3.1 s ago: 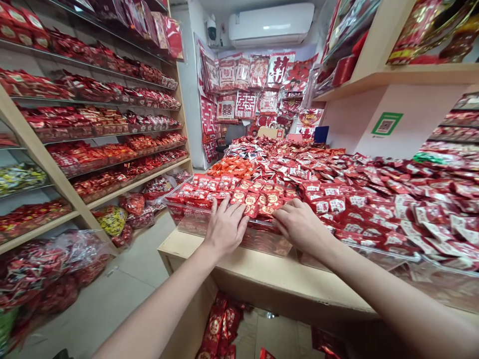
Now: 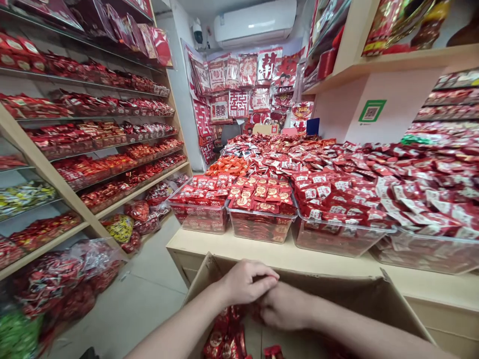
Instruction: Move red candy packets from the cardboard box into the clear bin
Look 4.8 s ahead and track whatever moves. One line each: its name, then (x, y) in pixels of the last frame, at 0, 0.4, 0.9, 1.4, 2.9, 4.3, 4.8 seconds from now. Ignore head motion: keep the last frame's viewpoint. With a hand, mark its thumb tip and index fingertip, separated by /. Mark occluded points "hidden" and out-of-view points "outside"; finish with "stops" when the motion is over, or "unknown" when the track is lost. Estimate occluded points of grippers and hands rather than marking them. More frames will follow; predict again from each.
left hand: (274, 284)/(282, 280) (263, 251)/(259, 242) (268, 257)/(265, 250) (265, 250)/(265, 238) (274, 265)/(264, 236) (262, 250)/(261, 251) (262, 251)/(266, 252)

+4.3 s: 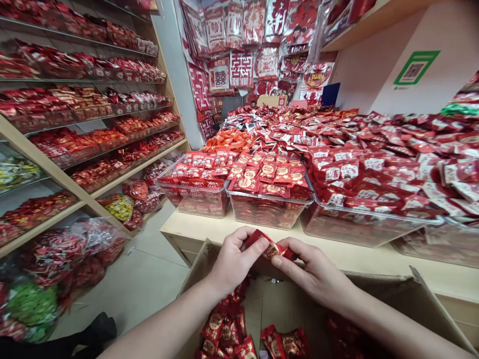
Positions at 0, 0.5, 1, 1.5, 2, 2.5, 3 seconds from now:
red candy packet with gold emblem: (268, 247) (272, 256) (272, 258) (274, 257) (271, 247) (273, 249) (240, 161)
left hand: (268, 242)/(267, 243) (268, 244)/(273, 245) (267, 240)/(270, 246) (270, 247)/(274, 254) (258, 230)/(270, 235) (274, 249)/(270, 246) (241, 159)/(234, 160)
right hand: (276, 259)/(275, 263) (282, 262)/(291, 277) (287, 262)/(296, 285) (277, 264)/(275, 265) (284, 241)/(282, 255) (282, 247)/(275, 250) (279, 256)/(279, 270)

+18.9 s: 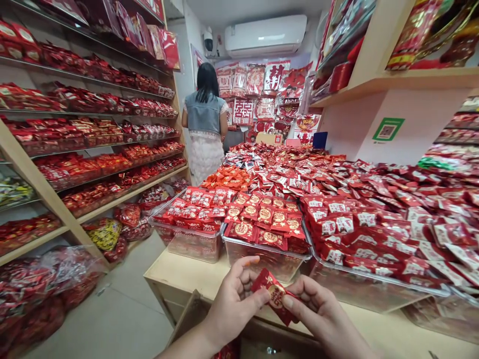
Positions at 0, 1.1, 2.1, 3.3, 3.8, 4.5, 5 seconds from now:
red candy packet with gold emblem: (275, 295) (226, 194) (242, 202) hidden hidden hidden hidden
red candy packet with gold emblem: hidden hidden hidden hidden hidden outside (275, 343)
red candy packet with gold emblem: hidden hidden hidden hidden hidden (287, 320) (297, 301)
left hand: (269, 292)/(260, 264) (227, 189)/(219, 183) (239, 209)/(236, 215) unknown
right hand: (284, 297)/(288, 306) (275, 324)/(281, 338) (281, 333)/(281, 343) unknown

